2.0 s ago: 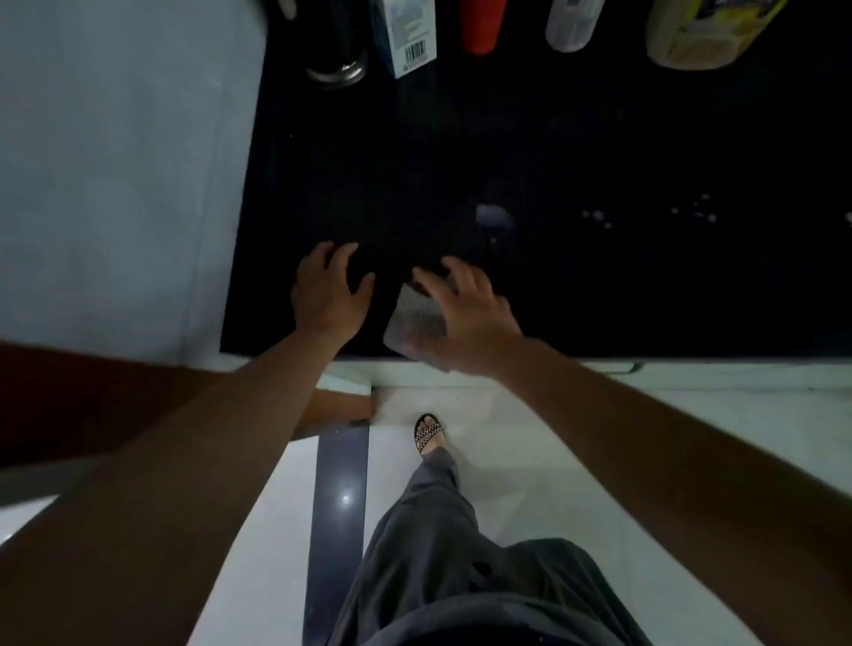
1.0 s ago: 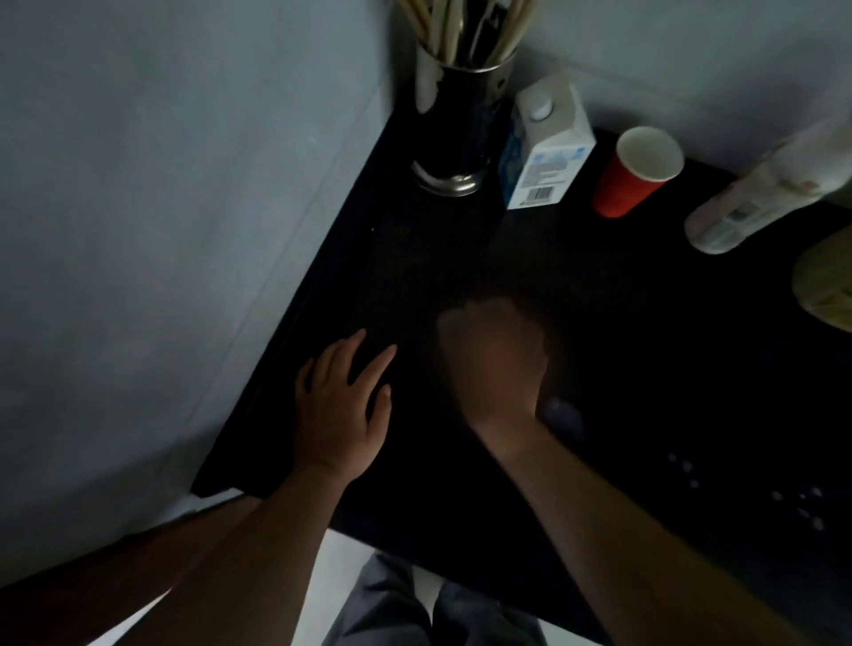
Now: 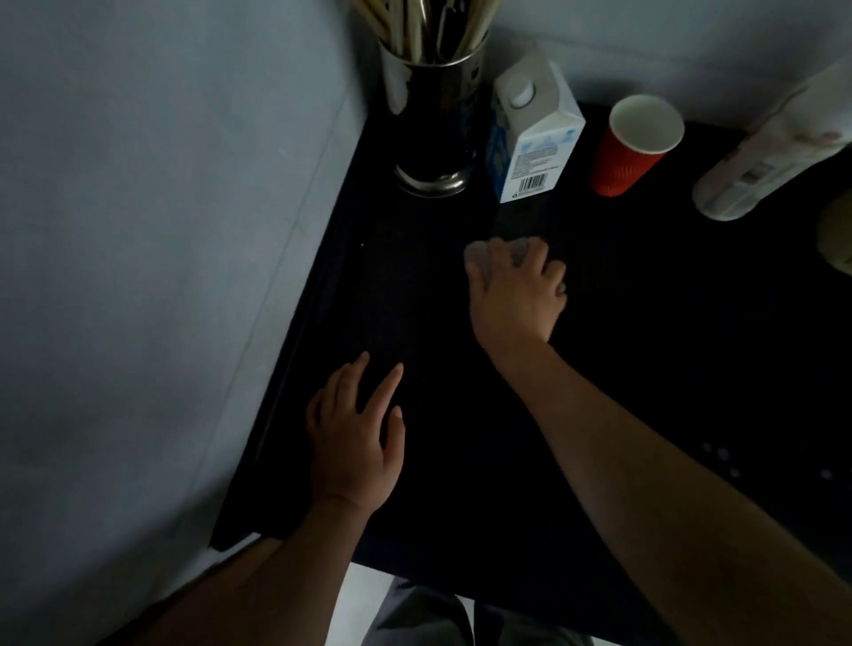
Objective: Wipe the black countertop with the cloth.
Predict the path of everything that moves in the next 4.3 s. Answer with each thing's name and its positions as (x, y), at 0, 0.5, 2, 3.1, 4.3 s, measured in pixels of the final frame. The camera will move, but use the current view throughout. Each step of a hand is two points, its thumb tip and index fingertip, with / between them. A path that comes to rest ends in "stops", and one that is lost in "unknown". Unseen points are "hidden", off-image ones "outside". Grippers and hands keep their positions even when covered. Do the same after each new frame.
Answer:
gray cloth: (502, 262) (591, 292) (645, 437) (668, 402) (766, 437)
left hand: (394, 408)/(397, 368) (503, 351)/(506, 314) (514, 414)/(517, 372) (512, 408)/(516, 371) (672, 424)/(684, 388)
right hand: (473, 268)/(494, 244) (571, 299)/(593, 267) (619, 441)/(639, 410) (645, 397)/(664, 379) (743, 436)/(762, 415)

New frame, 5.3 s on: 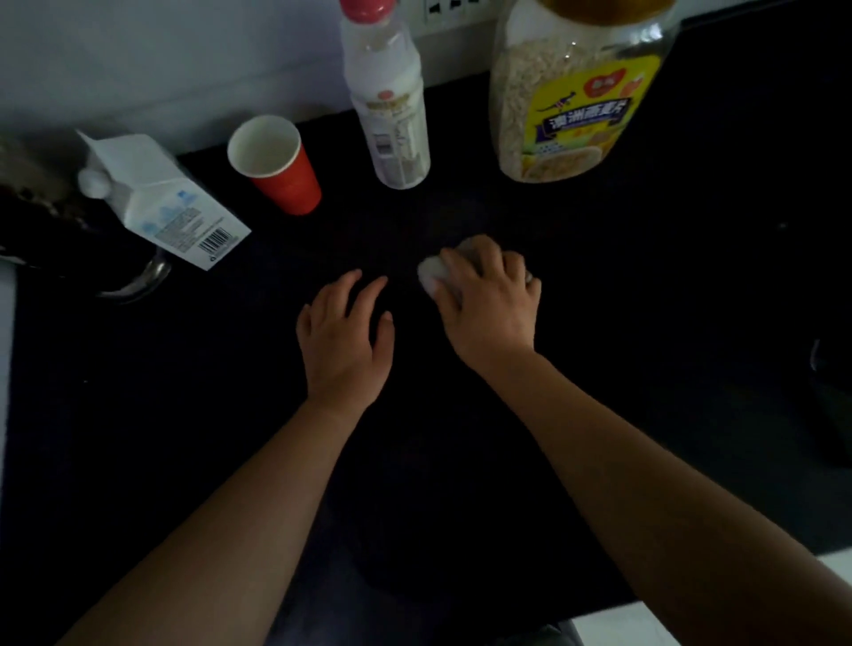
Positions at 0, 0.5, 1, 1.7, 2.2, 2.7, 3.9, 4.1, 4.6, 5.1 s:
gray cloth: (457, 270) (422, 258) (425, 281) (585, 301) (665, 305) (645, 291) (587, 346) (571, 386) (617, 480) (631, 490)
left hand: (385, 316)/(378, 281) (378, 309)/(371, 271) (378, 307)/(373, 270) (411, 307)/(409, 271) (538, 369)/(541, 329) (541, 369)/(542, 331) (449, 333)/(434, 293) (474, 379)/(468, 338) (495, 522)/(503, 466) (494, 522)/(505, 468)
right hand: (436, 282)/(446, 254) (402, 271)/(414, 245) (408, 297)/(420, 269) (563, 305)/(579, 279) (644, 304)/(659, 280) (626, 293)/(639, 266) (569, 357)/(579, 324) (552, 399)/(564, 361) (589, 482)/(619, 450) (601, 485)/(635, 461)

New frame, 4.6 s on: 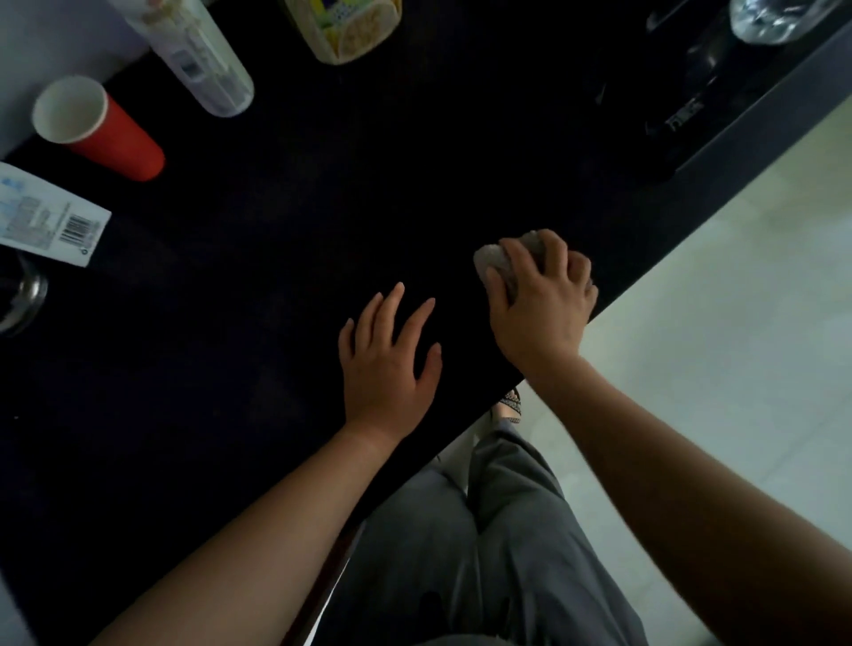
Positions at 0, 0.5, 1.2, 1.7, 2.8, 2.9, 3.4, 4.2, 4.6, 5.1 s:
gray cloth: (511, 262) (524, 264) (502, 293) (584, 345) outside outside outside outside outside outside
left hand: (435, 343)/(426, 302) (435, 344)/(428, 302) (436, 346)/(427, 305) (484, 323)/(479, 280) outside outside outside outside outside outside
right hand: (490, 272)/(506, 242) (499, 270)/(520, 243) (469, 304)/(497, 274) (571, 335)/(576, 314) outside outside outside outside outside outside

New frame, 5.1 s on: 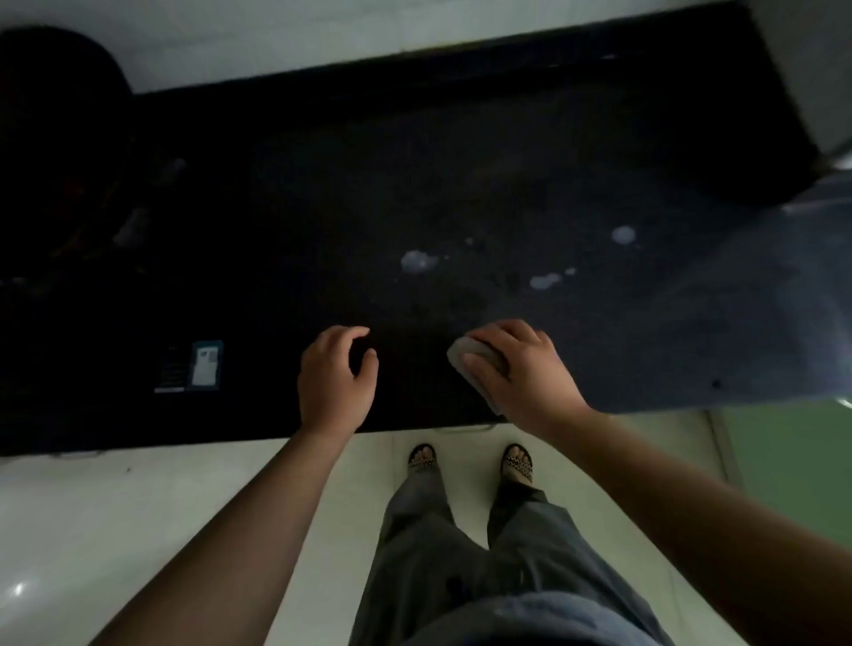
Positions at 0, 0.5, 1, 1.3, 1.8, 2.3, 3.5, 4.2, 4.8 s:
gray cloth: (478, 365) (411, 284) (392, 270) (436, 239) (397, 247) (383, 235) (437, 187) (559, 180) (560, 131)
left hand: (369, 348)/(366, 331) (343, 350)/(328, 319) (344, 346)/(327, 320) (346, 347)/(329, 321) (292, 331)/(285, 308) (287, 327)/(281, 303) (401, 227)/(393, 205) (446, 214)/(435, 195) (487, 196)/(476, 178)
right hand: (468, 353)/(467, 330) (395, 296)/(403, 277) (365, 286)/(376, 271) (413, 245)/(426, 235) (370, 251)/(382, 241) (360, 238)/(374, 228) (419, 196)/(424, 185) (538, 187)/(543, 177) (540, 132)/(547, 124)

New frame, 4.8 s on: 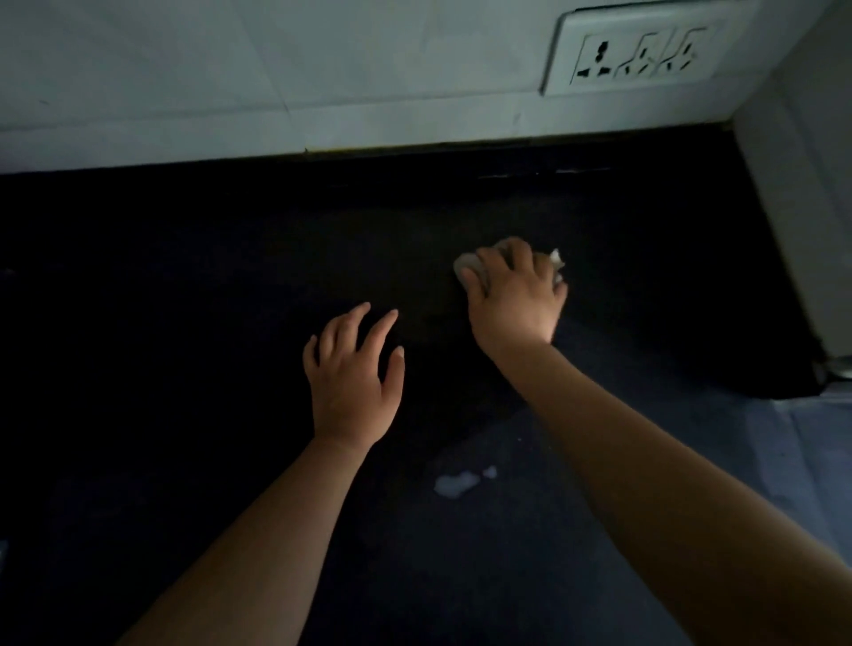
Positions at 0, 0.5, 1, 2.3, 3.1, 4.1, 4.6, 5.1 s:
gray cloth: (497, 268) (558, 259) (616, 261) (459, 530) (470, 472) (254, 529) (195, 572) (384, 586)
left hand: (396, 349)/(389, 316) (399, 340)/(394, 311) (474, 337)/(473, 304) (336, 531)/(359, 478) (317, 538)/(326, 485) (63, 595)/(80, 538) (35, 573)/(47, 521) (230, 573)/(253, 521)
right hand: (470, 269)/(482, 253) (534, 259)/(545, 243) (593, 259)/(607, 242) (425, 537)/(445, 497) (434, 476)/(450, 450) (216, 538)/(242, 505) (162, 591)/(196, 547) (353, 593)/(381, 555)

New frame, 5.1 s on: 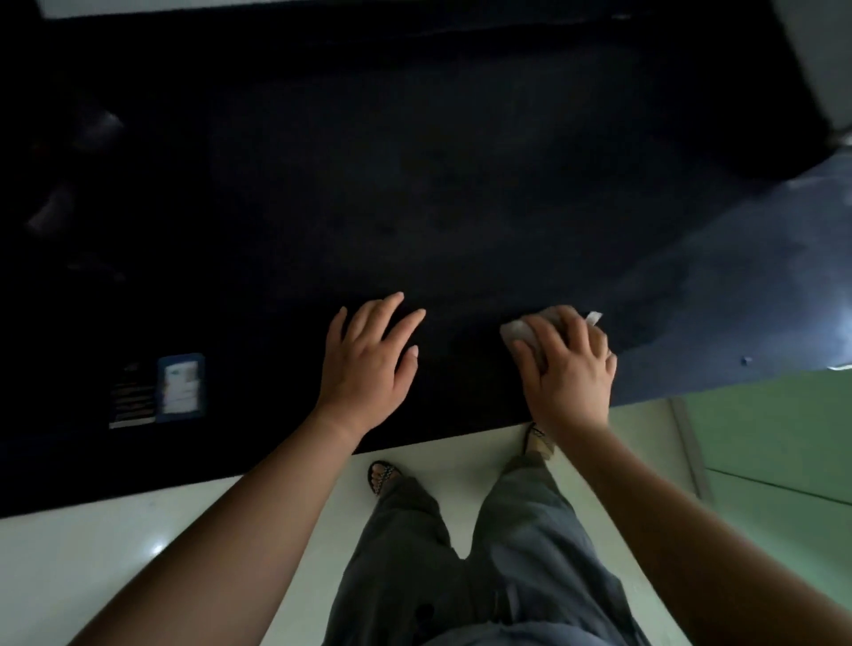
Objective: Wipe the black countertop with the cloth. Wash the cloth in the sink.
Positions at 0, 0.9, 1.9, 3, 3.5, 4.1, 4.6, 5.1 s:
gray cloth: (539, 333) (739, 270) (765, 241) outside outside outside outside outside
left hand: (409, 348)/(414, 313) (617, 282)/(614, 252) (625, 286)/(613, 256) (732, 563)/(740, 552) outside outside outside outside
right hand: (518, 340)/(528, 319) (726, 281)/(720, 263) (738, 248)/(743, 232) outside outside outside outside outside

